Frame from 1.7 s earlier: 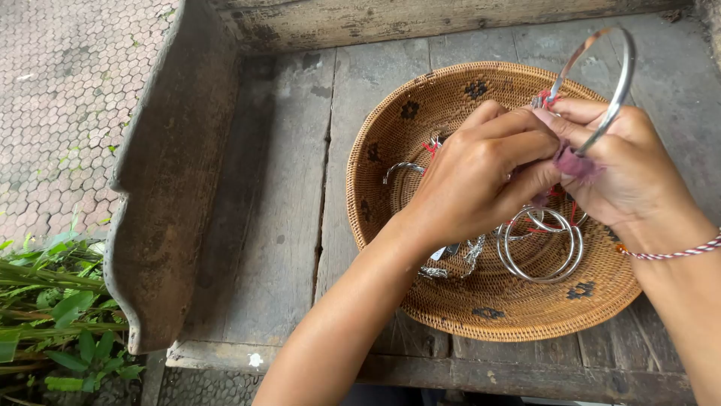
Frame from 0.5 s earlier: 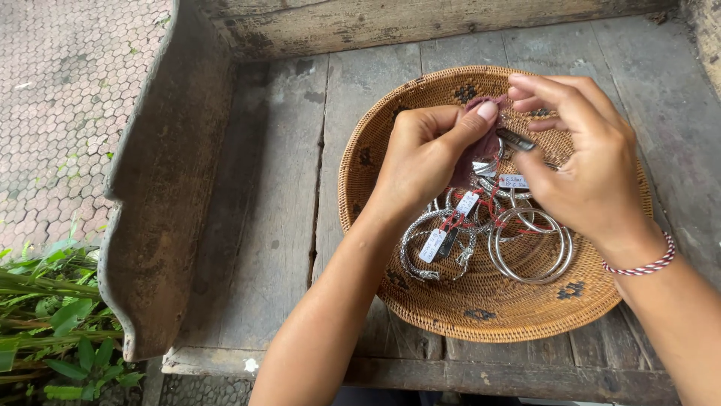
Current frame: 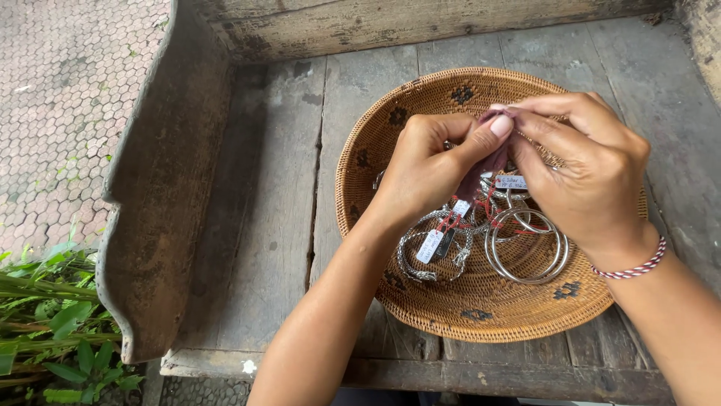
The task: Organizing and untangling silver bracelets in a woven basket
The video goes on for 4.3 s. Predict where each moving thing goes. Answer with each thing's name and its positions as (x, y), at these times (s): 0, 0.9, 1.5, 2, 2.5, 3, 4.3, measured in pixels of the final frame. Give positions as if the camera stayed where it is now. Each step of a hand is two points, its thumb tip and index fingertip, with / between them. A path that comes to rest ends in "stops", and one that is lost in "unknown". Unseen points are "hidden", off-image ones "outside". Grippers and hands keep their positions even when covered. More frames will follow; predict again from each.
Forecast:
smooth silver bangle with tags: (505, 124) (561, 102) (508, 146) (535, 106) (488, 133) (553, 102) (532, 131)
small purple polishing cloth: (487, 152) (549, 159) (494, 145) (508, 150) (484, 167) (538, 148) (511, 148)
left hand: (508, 120)/(492, 170) (544, 177)/(559, 155) (508, 124)/(489, 172) (523, 134)/(517, 168) (508, 127)/(489, 179) (538, 157)/(526, 178) (525, 126)/(528, 168)
right hand: (513, 117)/(506, 112) (519, 127)/(517, 122) (503, 135)/(506, 150) (518, 119)/(510, 116) (512, 144)/(528, 171) (525, 117)/(516, 85) (543, 100)/(533, 100)

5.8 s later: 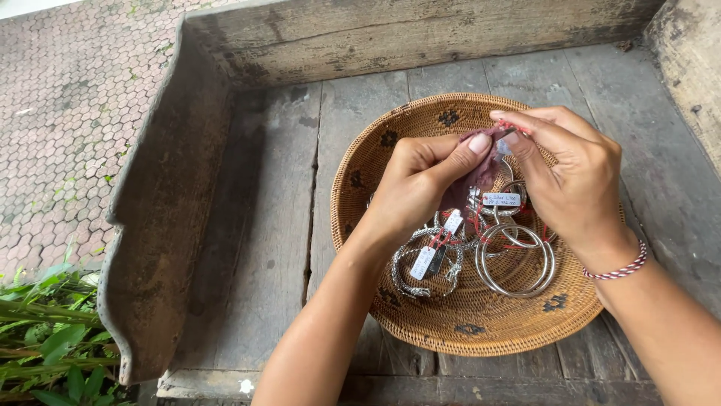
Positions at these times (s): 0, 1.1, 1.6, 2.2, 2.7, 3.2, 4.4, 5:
smooth silver bangle with tags: (498, 152) (516, 122) (524, 126) (492, 163) (499, 159) (468, 152) (534, 126) (497, 168)
small purple polishing cloth: (473, 169) (526, 172) (525, 186) (470, 167) (474, 170) (484, 180) (514, 171) (481, 183)
left hand: (485, 141)/(487, 182) (520, 180)/(500, 187) (516, 190)/(514, 181) (483, 140)/(464, 181) (492, 145)/(464, 189) (502, 162)/(478, 203) (526, 181)/(502, 192) (502, 151)/(479, 198)
right hand: (508, 132)/(498, 111) (512, 162)/(492, 151) (510, 179)/(495, 160) (491, 153)/(496, 151) (491, 153)/(484, 120) (515, 166)/(477, 135) (492, 162)/(489, 156) (498, 157)/(503, 164)

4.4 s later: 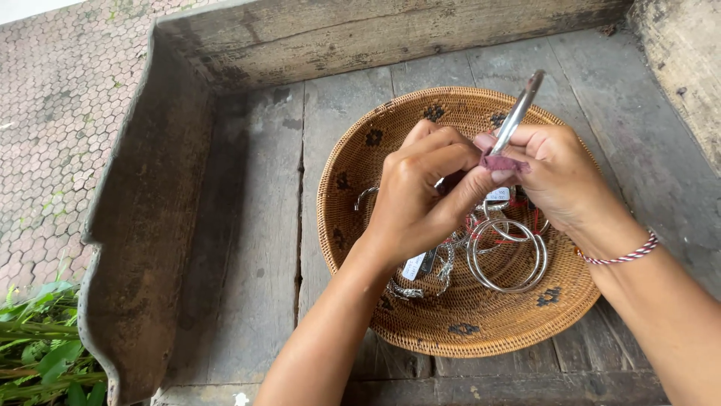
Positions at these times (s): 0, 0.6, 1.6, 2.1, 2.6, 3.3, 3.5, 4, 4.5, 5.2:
smooth silver bangle with tags: (516, 117) (480, 163) (471, 150) (484, 150) (493, 142) (465, 135) (459, 137) (470, 194) (466, 189) (463, 125)
small purple polishing cloth: (496, 166) (463, 180) (451, 155) (469, 153) (438, 143) (443, 141) (432, 142) (470, 146) (453, 138) (425, 139)
left hand: (507, 176)/(485, 187) (483, 146)/(462, 195) (461, 137)/(457, 173) (467, 135)/(470, 176) (435, 118)/(458, 129) (461, 158)/(472, 163) (458, 158)/(451, 173) (453, 150)/(469, 129) (429, 149)/(452, 125) (449, 151)/(435, 183)
right hand: (477, 155)/(474, 150) (482, 150)/(488, 157) (468, 157)/(458, 123) (492, 138)/(474, 137) (541, 103)/(494, 127) (485, 186)/(474, 182) (483, 187)/(465, 181) (476, 162)/(462, 163) (475, 168)/(465, 180) (481, 171)/(471, 147)

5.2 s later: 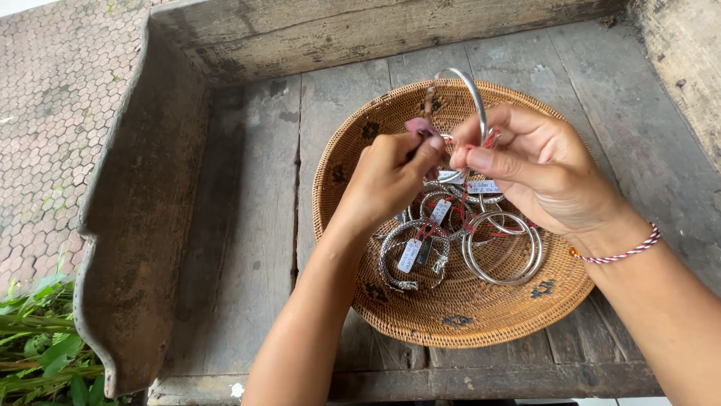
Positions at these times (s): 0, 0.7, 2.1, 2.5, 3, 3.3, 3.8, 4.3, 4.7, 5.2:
smooth silver bangle with tags: (456, 116) (484, 132) (480, 104) (505, 93) (464, 148) (460, 172) (467, 176) (446, 150) (443, 144) (453, 165)
small purple polishing cloth: (420, 131) (477, 129) (467, 149) (469, 138) (441, 121) (449, 138) (455, 142) (430, 174) (430, 157) (436, 125)
left hand: (443, 144)/(430, 176) (448, 138)/(467, 130) (463, 143)/(465, 140) (454, 136)/(471, 129) (438, 125)/(436, 113) (441, 124)/(457, 123) (441, 136)/(461, 123) (442, 160)/(436, 163) (434, 148)/(430, 142) (437, 126)/(444, 116)
right hand: (474, 163)/(465, 138) (489, 131)/(484, 116) (490, 127)/(489, 122) (553, 87)/(540, 80) (500, 169)/(485, 161) (483, 165)/(460, 168) (490, 160)/(472, 166) (453, 202)/(442, 199) (456, 197)/(442, 184) (476, 166)/(454, 163)

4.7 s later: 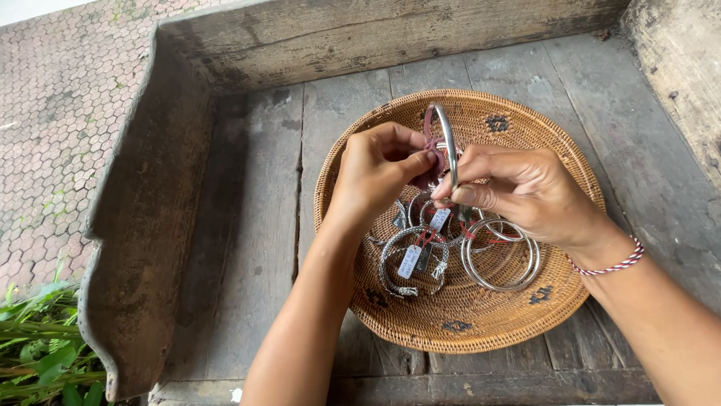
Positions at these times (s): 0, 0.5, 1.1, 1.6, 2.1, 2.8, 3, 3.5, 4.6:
smooth silver bangle with tags: (442, 152) (451, 173) (456, 179) (435, 151) (443, 158) (437, 175) (424, 161) (428, 145) (436, 163)
small purple polishing cloth: (429, 165) (435, 134) (452, 134) (426, 169) (414, 131) (437, 122) (408, 122) (420, 160) (410, 121)
left hand: (434, 155)/(429, 150) (436, 134)/(442, 125) (437, 138)/(445, 134) (441, 176)/(425, 148) (424, 131)/(409, 119) (423, 132)/(431, 123) (407, 135)/(408, 127) (427, 150)/(409, 129) (413, 122)/(420, 118)
right hand: (454, 204)/(441, 190) (474, 173)/(453, 170) (479, 176)/(461, 178) (449, 204)/(440, 199) (474, 175)/(456, 178) (450, 184)/(439, 182) (445, 197)/(435, 193) (447, 194)/(438, 187) (453, 184)/(443, 182)

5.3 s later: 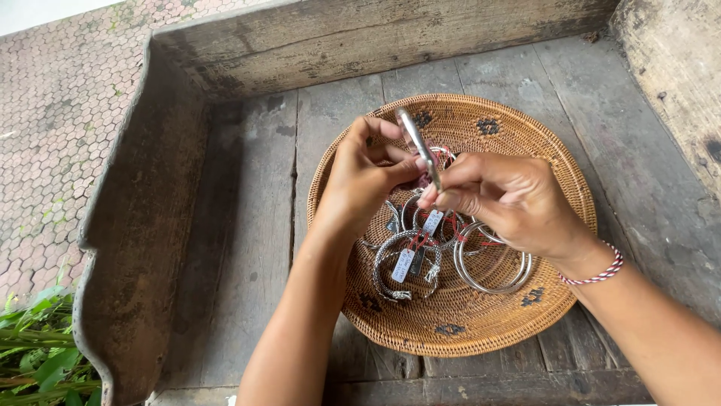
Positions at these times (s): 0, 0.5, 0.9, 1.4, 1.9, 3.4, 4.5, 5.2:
smooth silver bangle with tags: (418, 152) (429, 160) (441, 178) (423, 171) (432, 174) (437, 148) (465, 133) (434, 192)
small purple polishing cloth: (417, 171) (394, 125) (448, 139) (404, 154) (408, 158) (405, 170) (435, 161) (404, 149)
left hand: (423, 164)/(396, 137) (397, 128)/(376, 114) (427, 143)/(435, 132) (413, 157)/(381, 138) (414, 163)/(391, 135) (428, 185)/(404, 134) (429, 182)/(435, 169) (395, 154)/(413, 134)
right hand: (440, 205)/(435, 199) (455, 175)/(437, 173) (456, 174)/(440, 173) (441, 198)/(429, 196) (458, 180)/(448, 180) (473, 155)/(461, 155) (491, 146)/(491, 133) (468, 196)/(458, 199)

